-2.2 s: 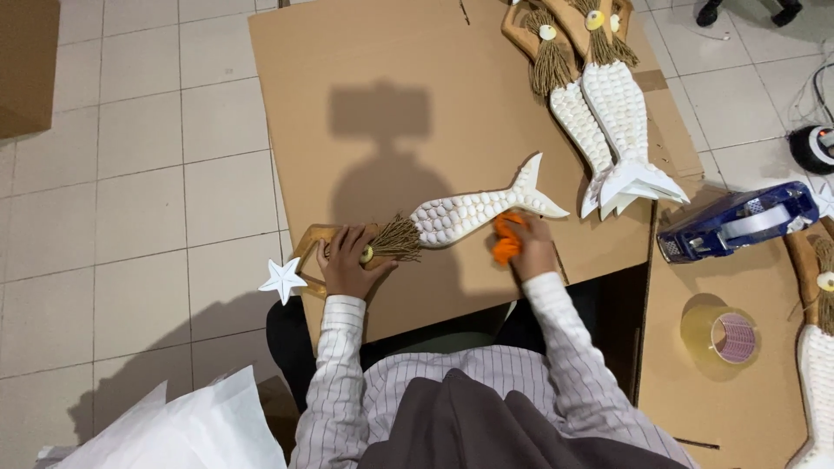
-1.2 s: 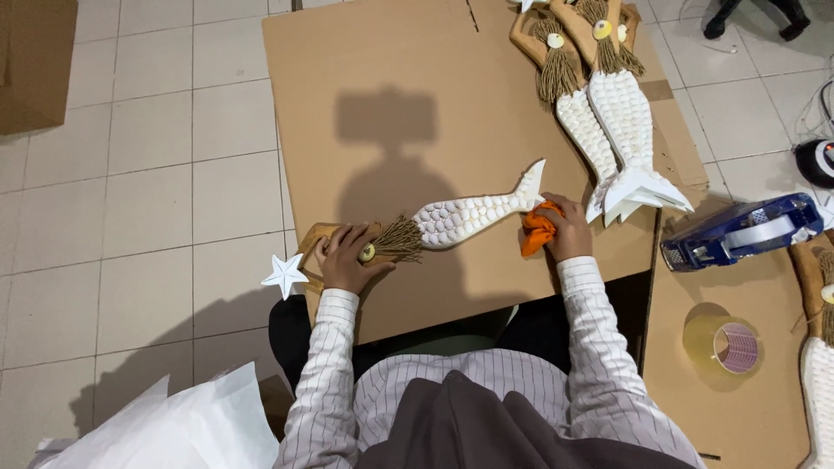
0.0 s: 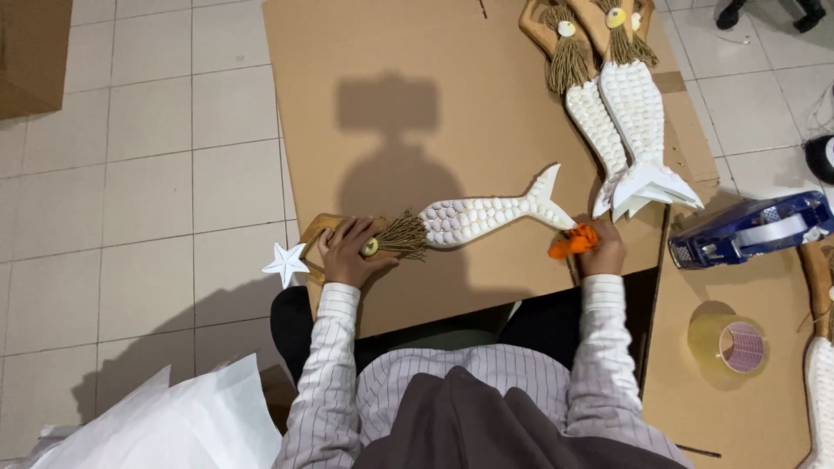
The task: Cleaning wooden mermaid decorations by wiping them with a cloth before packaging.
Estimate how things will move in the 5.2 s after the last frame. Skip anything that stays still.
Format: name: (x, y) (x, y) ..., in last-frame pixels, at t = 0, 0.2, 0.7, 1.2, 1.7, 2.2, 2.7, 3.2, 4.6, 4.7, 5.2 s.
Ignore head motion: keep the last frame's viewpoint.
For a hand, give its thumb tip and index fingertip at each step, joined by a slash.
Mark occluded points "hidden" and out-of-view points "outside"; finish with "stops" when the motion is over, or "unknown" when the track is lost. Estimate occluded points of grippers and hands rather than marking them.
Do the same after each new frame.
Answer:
orange cloth: (573, 241) (597, 236) (503, 231) (414, 262) (543, 206) (423, 252) (544, 203) (520, 235) (583, 223) (554, 223) (396, 248)
left hand: (399, 261)/(380, 229) (398, 261)/(380, 229) (399, 257)/(379, 229) (397, 257)/(379, 229) (395, 260)/(380, 229) (396, 258)/(379, 229) (397, 258)/(378, 229) (399, 257)/(379, 228) (341, 294)/(326, 273) (344, 296)/(333, 274) (345, 294)/(336, 274)
right hand: (577, 230)/(582, 223) (590, 225)/(596, 220) (512, 240)/(517, 222) (417, 259)/(415, 247) (536, 205)/(549, 195) (411, 271)/(412, 239) (538, 211)/(542, 188) (518, 250)/(518, 219) (561, 220)/(572, 200) (539, 215)/(543, 214) (396, 273)/(383, 239)

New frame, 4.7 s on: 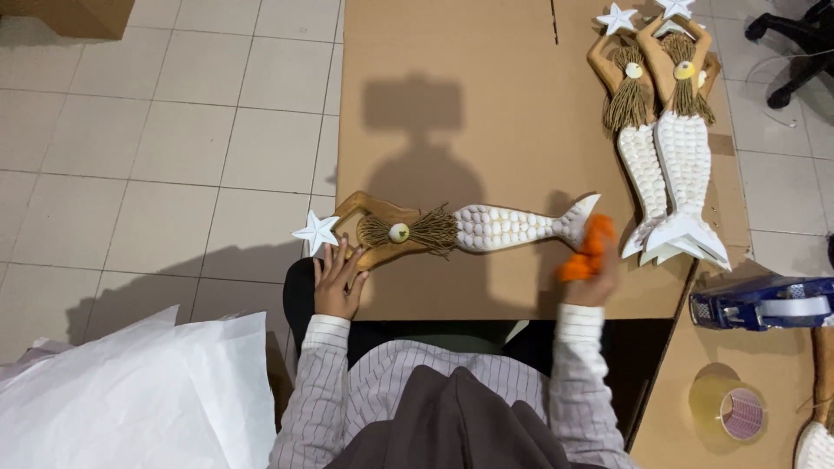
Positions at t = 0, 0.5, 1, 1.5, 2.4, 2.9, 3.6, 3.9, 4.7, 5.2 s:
orange cloth: (589, 249) (427, 239) (484, 236) (490, 222) (510, 217) (405, 235) (421, 282) (389, 257) (509, 296) (576, 294)
left hand: (367, 273)/(362, 250) (369, 272)/(365, 251) (395, 254)/(380, 238) (413, 238)/(402, 220) (412, 237)/(400, 224) (409, 236)/(399, 223) (337, 232)/(323, 220) (329, 240)/(301, 224) (385, 266)/(367, 253) (374, 221)/(348, 237)
right hand: (575, 238)/(580, 237) (420, 264)/(418, 227) (473, 251)/(476, 232) (482, 220)/(484, 200) (506, 214)/(497, 215) (403, 255)/(403, 245) (421, 293)/(413, 265) (382, 275)/(383, 259) (502, 301)/(509, 278) (574, 293)/(591, 283)

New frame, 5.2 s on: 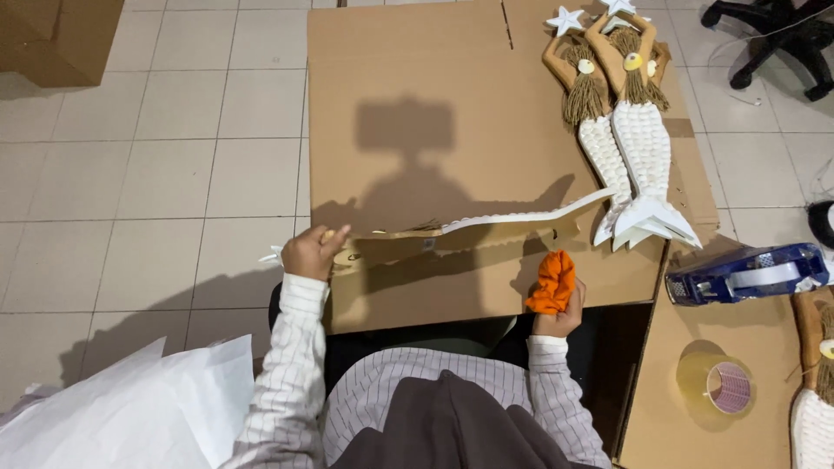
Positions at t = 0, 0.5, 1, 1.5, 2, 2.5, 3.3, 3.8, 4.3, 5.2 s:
wooden mermaid with white tail and star: (447, 227) (445, 230) (445, 228) (437, 222) (437, 224) (436, 224) (436, 231) (437, 229) (443, 225) (428, 228)
orange cloth: (553, 283) (540, 278) (548, 271) (543, 268) (472, 245) (316, 226) (304, 227) (299, 213) (299, 238) (307, 255)
left hand: (350, 231)/(327, 249) (361, 197)/(341, 208) (410, 268)/(394, 252) (313, 239)/(290, 241) (276, 252)/(292, 221) (280, 246)/(305, 229) (282, 253)/(305, 233) (284, 265)/(301, 242) (296, 276)/(310, 259) (288, 255)/(290, 237)
right hand: (551, 282)/(566, 270) (537, 277)/(550, 264) (546, 268)/(555, 256) (543, 268)/(546, 264) (469, 238)/(469, 224) (321, 215)/(314, 222) (307, 231)/(302, 223) (301, 219)/(294, 204) (303, 235)/(304, 232) (306, 272)/(297, 264)

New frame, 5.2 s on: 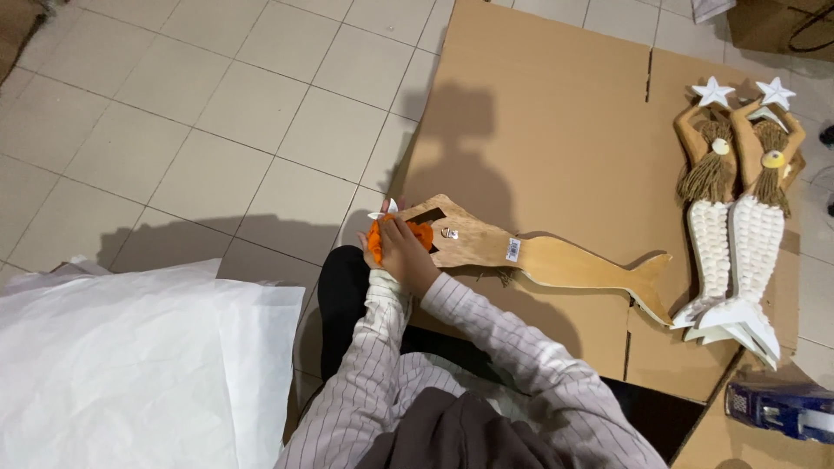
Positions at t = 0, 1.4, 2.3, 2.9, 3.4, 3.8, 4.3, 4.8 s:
orange cloth: (395, 236) (491, 216) (579, 257) (634, 262) (600, 256) (449, 209) (451, 263) (401, 236)
left hand: (376, 229)/(383, 211) (377, 214)/(387, 196) (408, 213)/(406, 196) (402, 213)/(405, 197) (399, 213)/(400, 195) (383, 212)/(384, 199) (380, 213)/(384, 201) (371, 219)/(382, 201)
right hand: (389, 252)/(383, 240) (482, 231)/(489, 205) (570, 269)/(576, 250) (632, 278)/(641, 259) (584, 262)/(598, 245) (454, 229)/(453, 214) (455, 279)/(450, 265) (399, 260)/(393, 245)

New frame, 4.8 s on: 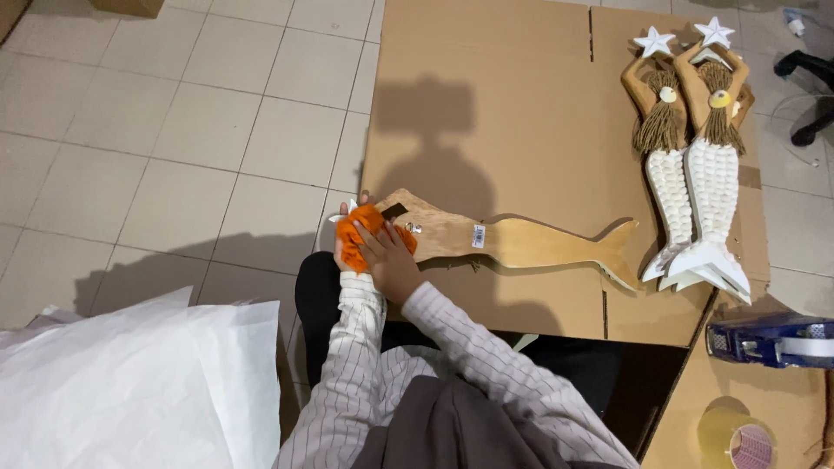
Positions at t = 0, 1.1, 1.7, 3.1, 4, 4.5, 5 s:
orange cloth: (365, 236) (493, 238) (592, 260) (607, 261) (650, 284) (608, 247) (613, 297)
left hand: (335, 223)/(343, 203) (341, 217)/(345, 203) (344, 215)/(344, 202) (357, 215)/(355, 199) stops
right hand: (367, 260)/(358, 245) (493, 258)/(493, 228) (590, 281)/(591, 255) (600, 278)/(608, 249) (645, 274)/(647, 269) (598, 250)/(625, 252) (622, 299)/(627, 299)

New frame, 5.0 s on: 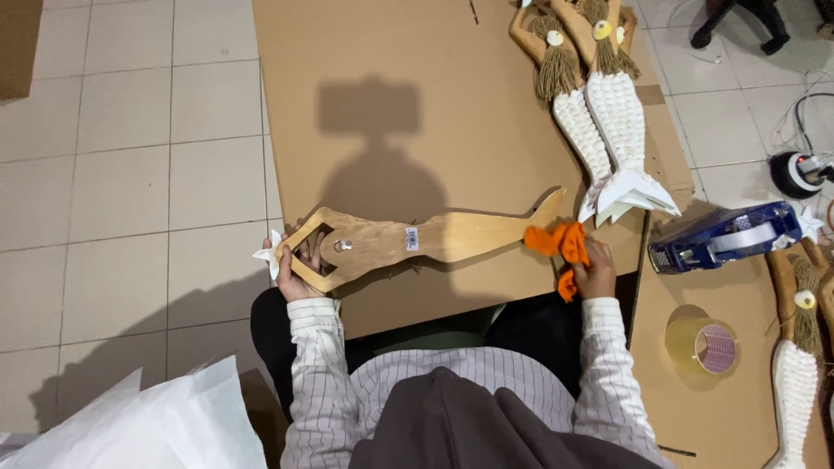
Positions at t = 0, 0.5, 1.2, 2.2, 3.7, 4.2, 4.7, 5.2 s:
orange cloth: (560, 249) (549, 218) (554, 204) (546, 222) (543, 232) (534, 245) (467, 263) (417, 266)
right hand: (569, 248)/(574, 247) (540, 208)/(552, 202) (542, 186)/(550, 170) (503, 208)/(509, 216) (524, 244)/(530, 222) (531, 251)/(536, 237) (453, 260)/(460, 255) (403, 272)/(403, 265)

